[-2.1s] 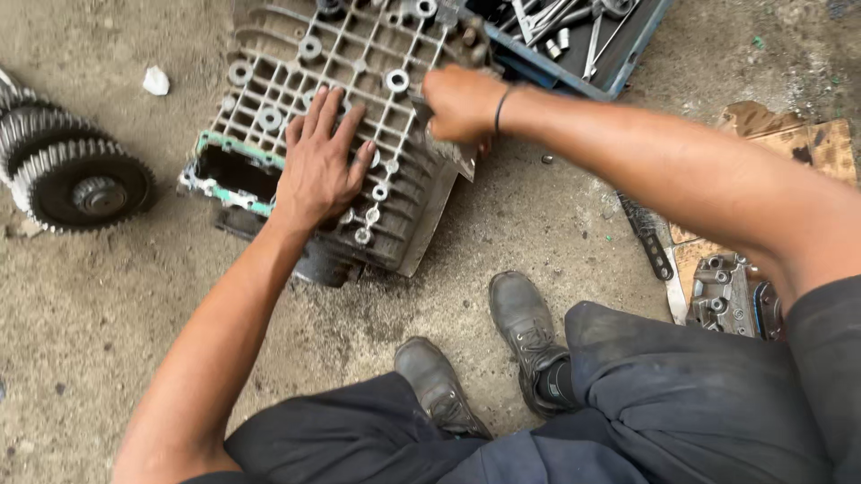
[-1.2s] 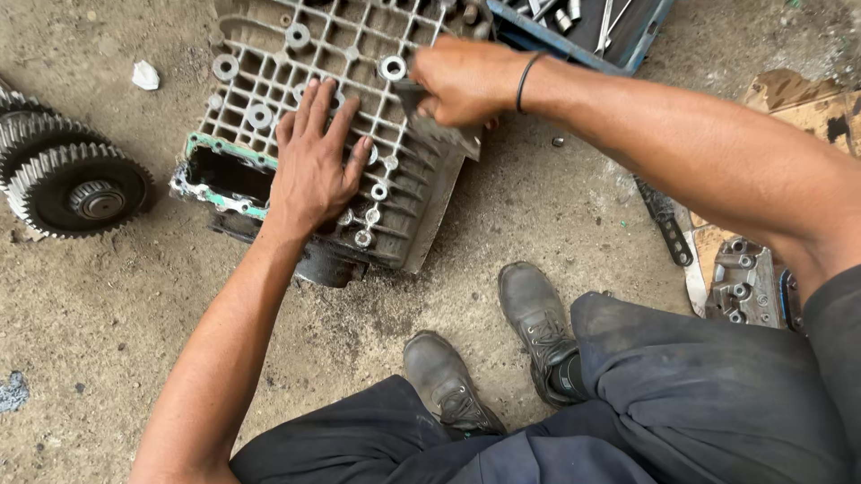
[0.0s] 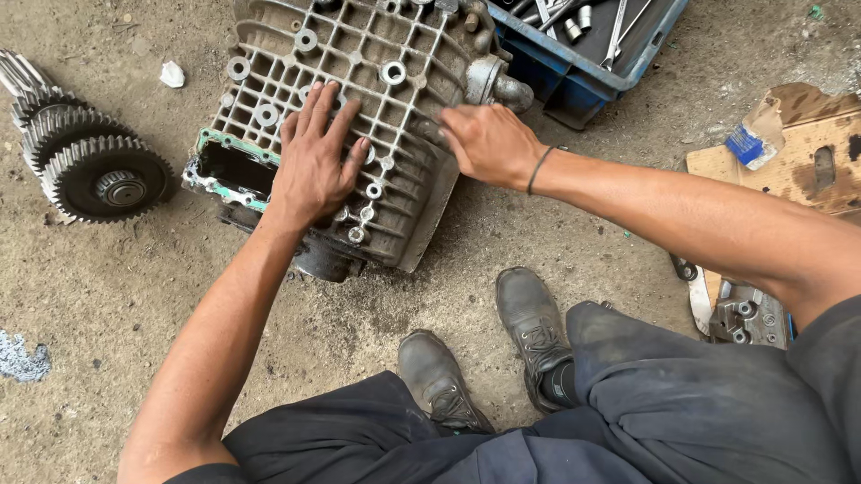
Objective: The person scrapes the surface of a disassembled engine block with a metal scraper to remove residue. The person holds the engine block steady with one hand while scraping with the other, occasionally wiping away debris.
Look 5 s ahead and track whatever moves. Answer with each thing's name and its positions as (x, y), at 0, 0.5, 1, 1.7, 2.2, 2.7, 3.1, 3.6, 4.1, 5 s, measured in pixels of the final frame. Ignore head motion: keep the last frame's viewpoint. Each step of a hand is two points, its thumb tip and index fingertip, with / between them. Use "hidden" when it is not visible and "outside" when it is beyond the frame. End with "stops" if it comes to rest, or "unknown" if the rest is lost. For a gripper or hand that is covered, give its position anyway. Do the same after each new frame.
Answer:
flat metal scraper: (432, 130) (429, 134) (439, 124) (459, 124) (460, 131) (458, 130) (462, 121) (456, 128) (461, 127) (465, 135)
right hand: (445, 136)/(444, 133) (446, 132)/(439, 119) (456, 124)/(451, 128) (451, 114)/(466, 121) (459, 124)/(469, 127) (456, 120)/(464, 124) (457, 122)/(461, 120) (454, 124)/(464, 117) (457, 129)/(477, 132) (462, 120)/(474, 127)

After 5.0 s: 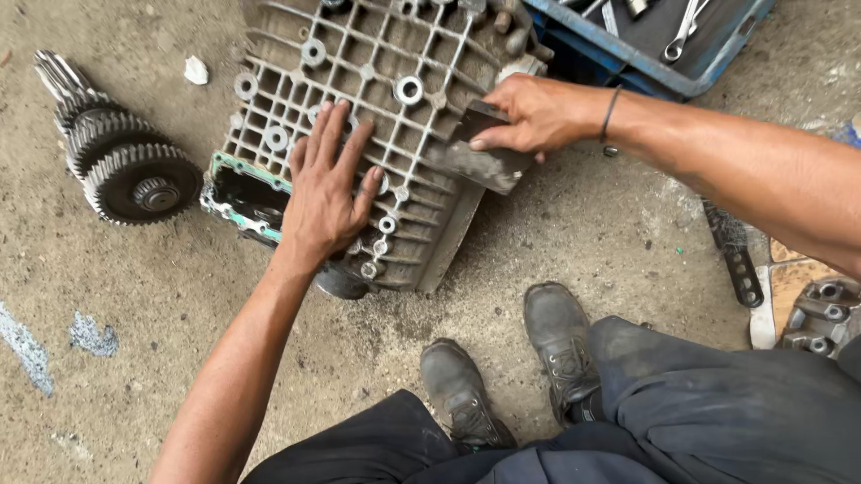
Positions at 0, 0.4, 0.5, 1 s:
flat metal scraper: (484, 151) (564, 132) (633, 134) outside
left hand: (378, 165)/(368, 119) (379, 155)/(366, 111) (380, 139)/(362, 110) (367, 106)/(341, 89)
right hand: (480, 136)/(496, 139) (565, 147)/(596, 145) (638, 150)/(671, 145) outside

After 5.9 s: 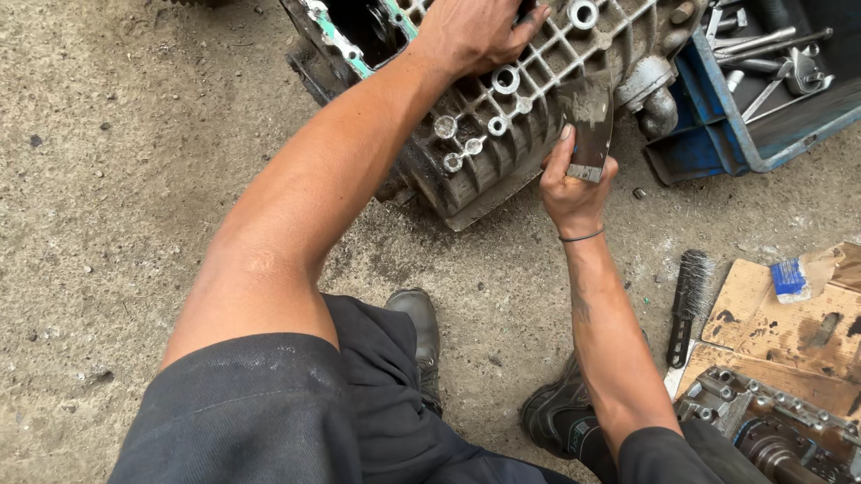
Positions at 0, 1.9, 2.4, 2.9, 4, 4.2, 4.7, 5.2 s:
flat metal scraper: (587, 124) (574, 108) (558, 122) (556, 128) (548, 182) (554, 187) (549, 166) (538, 174)
left hand: (548, 9)/(523, 1) (521, 20)/outside unknown
right hand: (565, 128)/(552, 148) (569, 113)/(571, 112) (558, 137)/(556, 131) (553, 143)/(546, 144) (554, 178)/(549, 166) (550, 178)/(546, 165) (550, 167)/(542, 158) (541, 168)/(538, 152)

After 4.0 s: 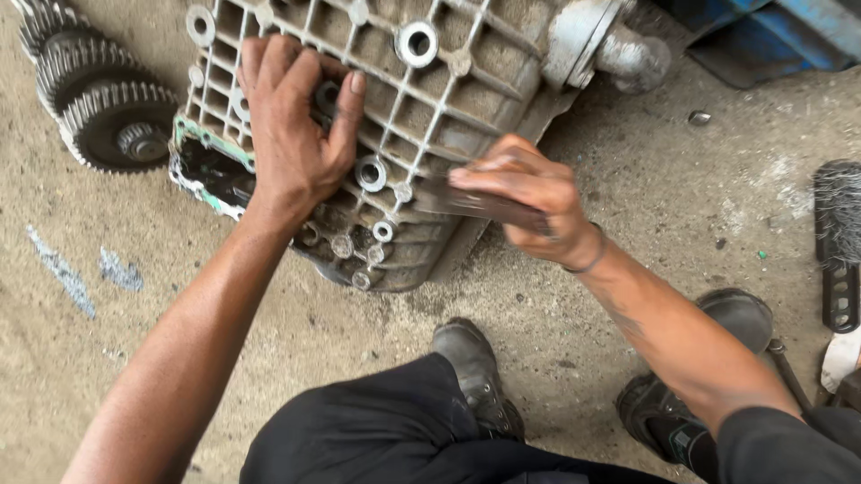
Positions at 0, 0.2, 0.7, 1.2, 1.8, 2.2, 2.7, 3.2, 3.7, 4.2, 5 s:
flat metal scraper: (478, 204) (499, 194) (477, 174) (470, 189) (478, 176) (442, 167) (456, 162) (441, 158) (452, 174) (433, 163) (479, 141)
left hand: (349, 79)/(329, 98) (353, 81)/(332, 97) (350, 88)/(332, 101) (351, 82)/(330, 98) (353, 81)/(332, 89) (347, 75)/(326, 82) (347, 66)/(323, 75) (349, 63)/(327, 71) (336, 57)/(320, 69) (393, 161)/(399, 119) (434, 136)/(421, 125)
right hand: (488, 190)/(470, 183) (491, 182)/(470, 177) (478, 175)/(460, 171) (476, 171)/(453, 165) (467, 158)/(450, 159) (456, 172)/(440, 155) (453, 172)/(447, 160) (460, 168)/(452, 152) (452, 175)/(447, 162) (449, 177)/(440, 160) (469, 168)/(474, 154)

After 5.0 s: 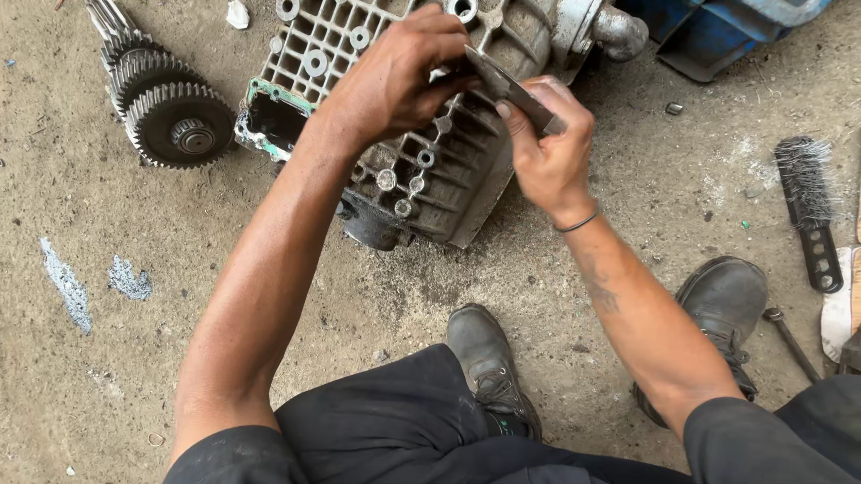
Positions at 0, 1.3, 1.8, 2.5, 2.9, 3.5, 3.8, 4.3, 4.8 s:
flat metal scraper: (509, 89) (473, 81) (461, 92) (477, 93) (476, 87) (480, 92) (485, 75) (486, 91) outside
left hand: (474, 87)/(465, 79) (448, 81)/(455, 79) (444, 77)/(449, 83) (455, 82)/(458, 88) (453, 86)/(453, 88) (455, 89)/(460, 82) (469, 85)/(464, 79) (469, 90)/(471, 82) (476, 1)/outside
right hand: (501, 105)/(504, 101) (495, 98)/(482, 88) (495, 95)/(479, 90) (492, 104)/(488, 93) (490, 103)/(483, 98) (511, 101)/(493, 86) (516, 90)/(505, 85) (494, 97)/(499, 78) (554, 55)/outside

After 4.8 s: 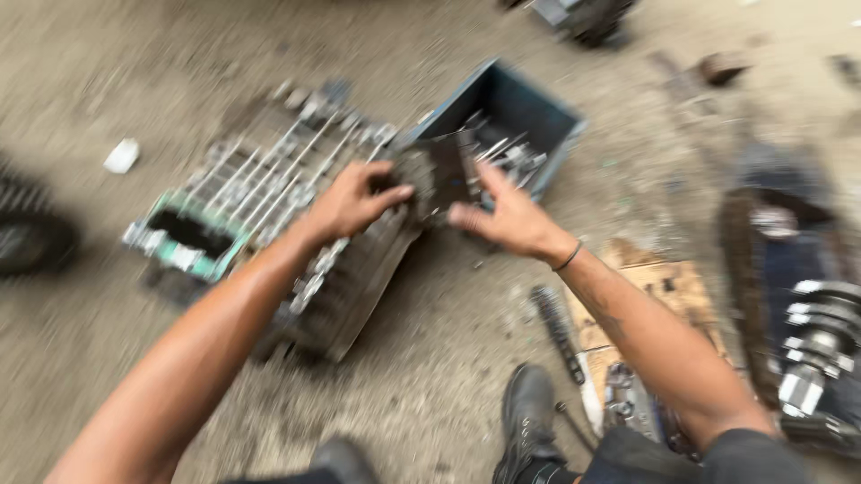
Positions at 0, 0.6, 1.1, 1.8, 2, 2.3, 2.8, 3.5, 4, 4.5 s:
flat metal scraper: (437, 177) (435, 171) (398, 208) (515, 264) (529, 281) (555, 302) hidden hidden (493, 257) (379, 244)
left hand: (411, 196)/(408, 193) (409, 194)/(403, 205) (380, 228)/(383, 218) (377, 196)/(365, 166) (332, 216)/(314, 198) (290, 222)/(282, 200) (287, 221)/(289, 205) (288, 213)/(290, 196) (284, 215)/(282, 202) (290, 223)/(284, 213)
right hand: (458, 221)/(467, 159) (540, 330)/(524, 257) (468, 280)/(466, 252) (526, 283)/(541, 297) (545, 294)/(555, 294) (570, 313)/(577, 319) (566, 337)/(572, 345) (567, 331)/(573, 335) (511, 275)/(512, 272) (396, 250)/(400, 256)

